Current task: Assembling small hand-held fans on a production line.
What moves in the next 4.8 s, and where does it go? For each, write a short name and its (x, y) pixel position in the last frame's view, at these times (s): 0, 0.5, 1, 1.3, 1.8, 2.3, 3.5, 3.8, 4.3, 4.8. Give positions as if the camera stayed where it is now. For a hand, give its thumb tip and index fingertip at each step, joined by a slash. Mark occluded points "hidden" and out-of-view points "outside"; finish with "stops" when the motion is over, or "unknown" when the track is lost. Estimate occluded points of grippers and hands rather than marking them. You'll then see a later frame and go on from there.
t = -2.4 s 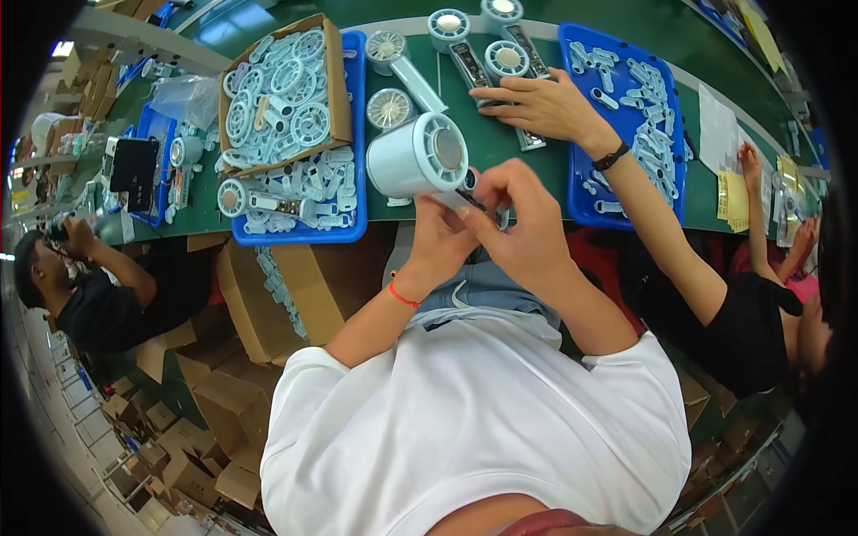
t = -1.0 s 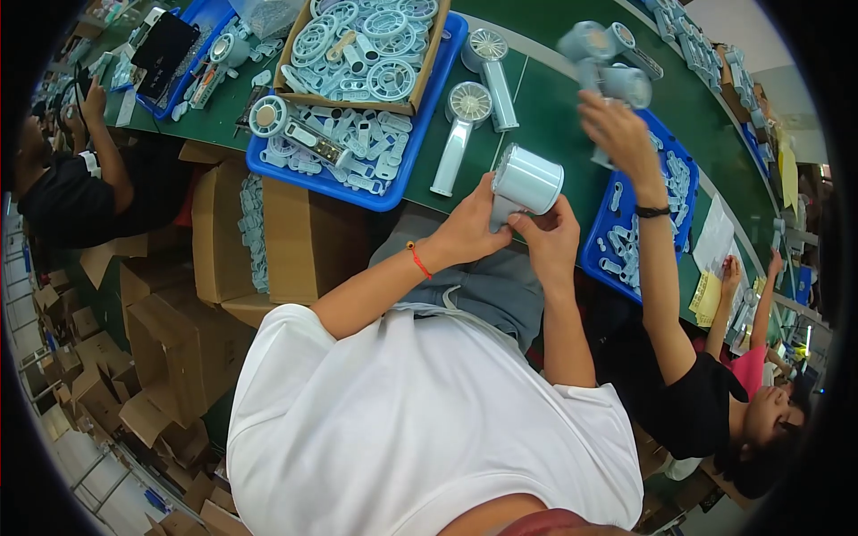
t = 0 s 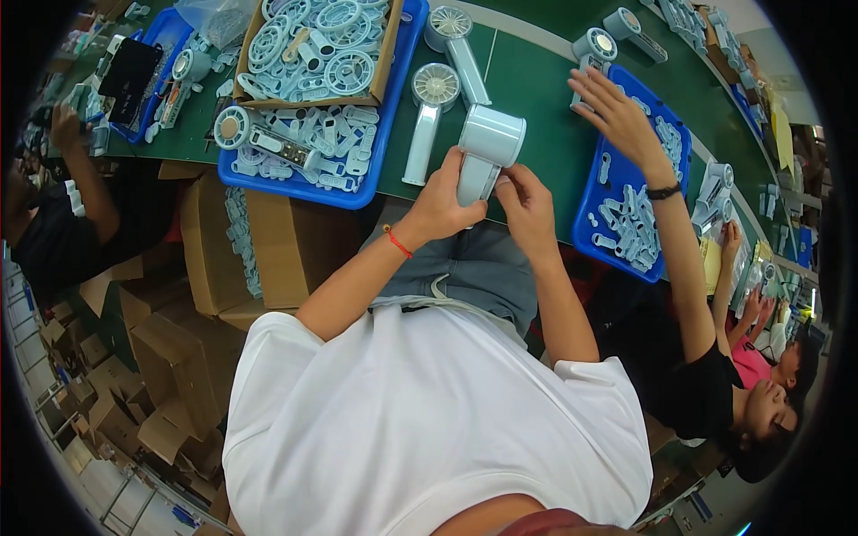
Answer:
light blue hand-held fan: (485, 154) (488, 153) (497, 156) (481, 172) (510, 170) (503, 167) (496, 157) (512, 171) (499, 166) (536, 166)
light blue hand-held fan: hidden hidden hidden hidden hidden outside outside outside (512, 37) (521, 45)
small light blue switch cover: (493, 180) (494, 181) (496, 183) (479, 196) hidden hidden hidden hidden hidden hidden
left hand: (481, 204)/(475, 150) (496, 213)/(471, 144) (494, 208)/(479, 154) (490, 204)/(486, 161) (494, 201)/(492, 171) (499, 189)/(483, 179) (491, 165)/(481, 161) (503, 182)/(494, 167) (490, 175)/(486, 167) (518, 171)/(498, 178)
right hand: (497, 184)/(493, 164) (497, 185)/(495, 166) (507, 188)/(503, 168) (507, 191)/(502, 159) (522, 197)/(534, 161) (505, 194)/(520, 163) (511, 183)/(515, 167) (596, 17)/outside (523, 71)/(541, 56) (545, 168)/(569, 141)

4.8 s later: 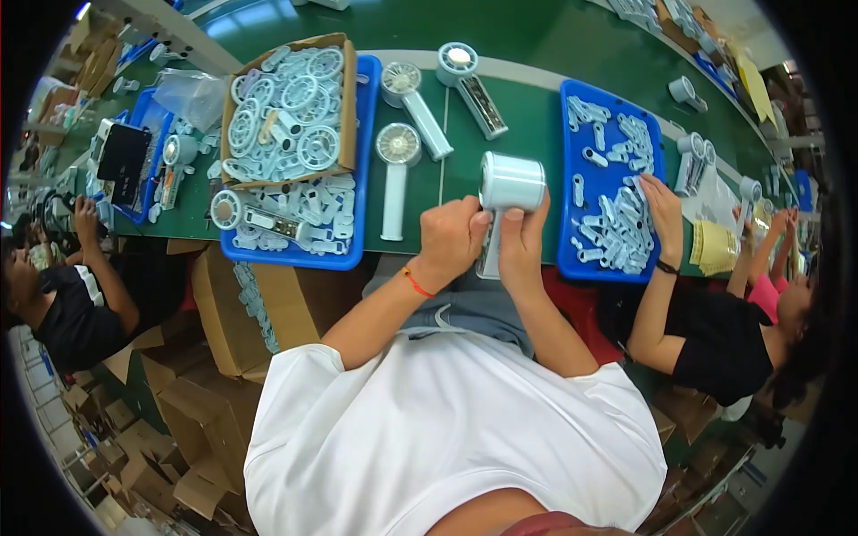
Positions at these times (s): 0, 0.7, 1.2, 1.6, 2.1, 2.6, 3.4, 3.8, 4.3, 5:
light blue hand-held fan: (505, 204) (496, 203) (476, 195) (466, 209) (468, 206) (476, 200) (467, 186) (478, 191) (475, 212) (488, 213)
small light blue switch cover: hidden (491, 233) hidden hidden hidden (491, 228) (490, 213) (498, 216) hidden hidden
left hand: (488, 213)/(474, 221) (511, 266)/(497, 210) (477, 234)/(451, 199) (466, 231)/(448, 193) (480, 261)/(468, 212) (481, 266)/(470, 217) (482, 247)/(468, 204) (481, 256)/(471, 206) (488, 248)/(478, 224) (499, 251)/(481, 229)
right hand: (511, 206)/(534, 171) (523, 197)/(512, 173) (483, 221)/(495, 181) (463, 230)/(475, 203) (471, 239)/(492, 229) (486, 224)/(500, 225) (494, 227)/(486, 222) (494, 228)/(490, 214) (485, 222)/(480, 237) (509, 224)/(492, 229)

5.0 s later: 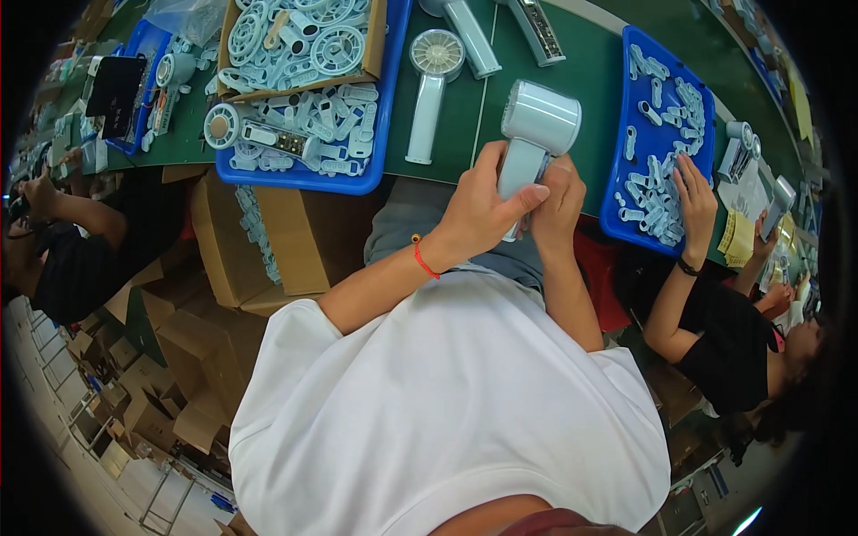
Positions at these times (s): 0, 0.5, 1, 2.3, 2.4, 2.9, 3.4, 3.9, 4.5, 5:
light blue hand-held fan: (534, 142) (512, 138) (499, 124) (499, 132) (499, 131) (499, 123) (482, 134) (504, 133) (506, 136) (507, 122)
small light blue switch cover: hidden (538, 173) (658, 104) hidden hidden hidden hidden hidden hidden hidden
small light blue switch cover: hidden hidden hidden (632, 59) (630, 60) (546, 158) (548, 161) (518, 166) (514, 168) (520, 157)
left hand: (544, 188)/(522, 159) (528, 172)/(507, 155) (509, 172)/(495, 129) (501, 169)/(495, 134) (503, 171)/(494, 137) (505, 155)/(508, 129) (496, 182)/(490, 137) (521, 197)/(485, 124) (512, 190)/(490, 137) (522, 185)/(489, 120)
right hand: (558, 159)/(534, 161) (545, 159)/(539, 162) (648, 96)/(648, 89) (636, 67)/(638, 50) (633, 67)/(629, 46) (546, 161)/(550, 147) (550, 174)/(548, 153) (520, 174)/(525, 152) (515, 171)/(522, 160) (516, 161)/(521, 152)

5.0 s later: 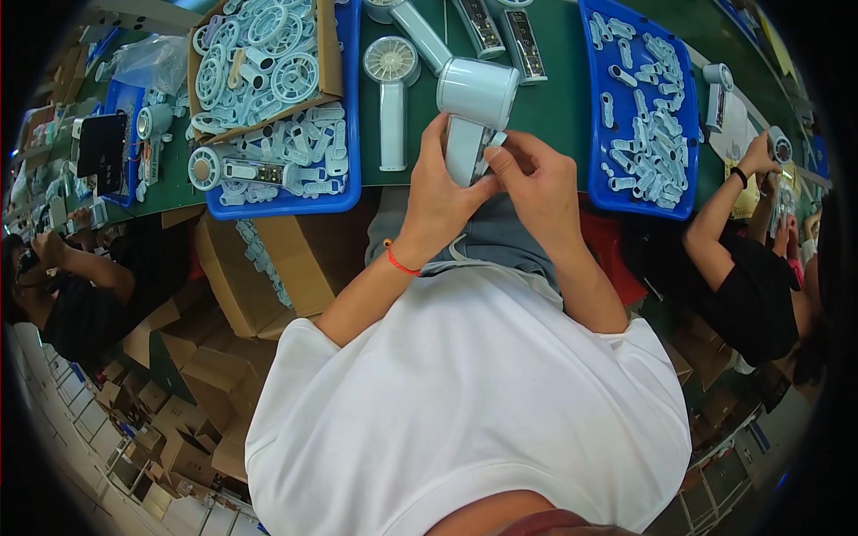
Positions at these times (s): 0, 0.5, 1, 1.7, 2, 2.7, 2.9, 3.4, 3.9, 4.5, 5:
light blue hand-held fan: (473, 115) (458, 122) (471, 123) (482, 125) (496, 123) (478, 115) (483, 137) (489, 140) (491, 143) (489, 101) outside
small light blue switch cover: (492, 147) (502, 154) (493, 157) (492, 160) (499, 154) hidden hidden hidden hidden (512, 138) hidden
left hand: (500, 175)/(456, 117) (494, 178)/(466, 134) (499, 191)/(468, 131) (495, 182)/(469, 134) (500, 185)/(482, 140) (490, 209)/(497, 208) (495, 180)/(506, 135) (494, 166)/(510, 128) (493, 164)/(506, 130) (512, 144)/(471, 87) outside
right hand: (488, 152)/(493, 142) (507, 149)/(500, 129) (499, 155)/(496, 143) (495, 153)/(503, 149) (489, 157)/(492, 126) (491, 129)/(491, 105) (500, 160)/(495, 108) (512, 173)/(516, 131) (513, 173)/(518, 134) (500, 168)/(519, 111) (595, 97)/(597, 74)

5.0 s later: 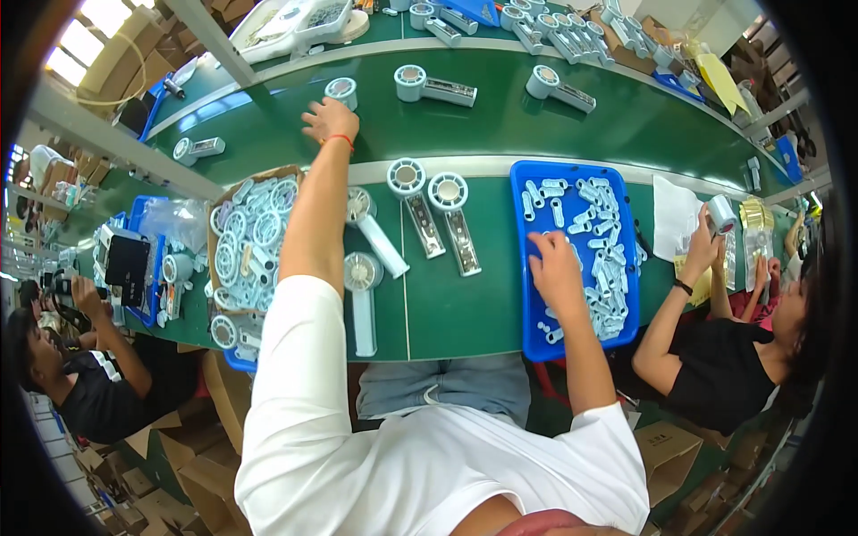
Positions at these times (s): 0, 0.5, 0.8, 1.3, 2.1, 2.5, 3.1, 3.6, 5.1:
light blue hand-held fan: (338, 105) (596, 183) stops
light blue hand-held fan: (432, 87) (452, 80) (441, 150) (412, 330) (414, 320) (427, 312) (432, 309) (438, 308) (445, 318)
small light blue switch cover: hidden (549, 251) (482, 293) (483, 303) (485, 318) (447, 338) (445, 340) (444, 341) (448, 359)
left hand: (348, 102)/(323, 90) (470, 70)/(455, 67) (437, 63)/(424, 42) (428, 374)/(420, 347) (427, 360)/(419, 324) (446, 362)/(428, 309) (451, 359)/(426, 309) (447, 357)/(426, 313) (450, 370)/(439, 328)
right hand: (538, 257)/(538, 236) (546, 276)/(547, 253) (488, 298)/(480, 278) (472, 315)/(466, 299) (485, 325)/(478, 305) (448, 346)/(452, 323) (448, 344)/(453, 327) (446, 342)/(455, 332) (439, 368)/(440, 318)

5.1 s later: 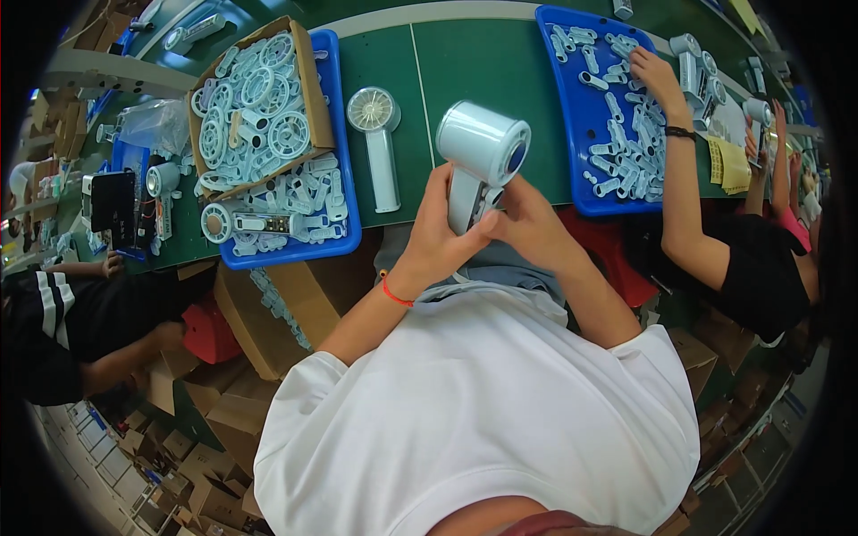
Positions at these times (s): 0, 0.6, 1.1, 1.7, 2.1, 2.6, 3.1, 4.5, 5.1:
light blue hand-held fan: (477, 162) (473, 145) (468, 148) (475, 143) (456, 124) (410, 116) (404, 109) stops
light blue hand-held fan: hidden hidden hidden hidden outside outside outside (490, 148) (491, 154)
small light blue switch cover: (491, 204) (484, 173) (499, 165) (515, 155) (530, 144) (498, 177) hidden (503, 179) (501, 188)
left hand: (492, 223)/(471, 175) (495, 206)/(462, 145) (458, 144)/(465, 146) (469, 135)/(470, 146) (476, 134)/(434, 124) (423, 134)/(404, 97) outside (512, 206)/(479, 138) (504, 215)/(472, 147)
right hand: (483, 213)/(475, 157) (487, 161)/(490, 173) (480, 157)/(483, 164) (522, 144)/(517, 156) (518, 144)/(524, 134) (494, 175)/(486, 160) (490, 186)/(483, 159) (510, 188)/(508, 168) (502, 194)/(508, 180)

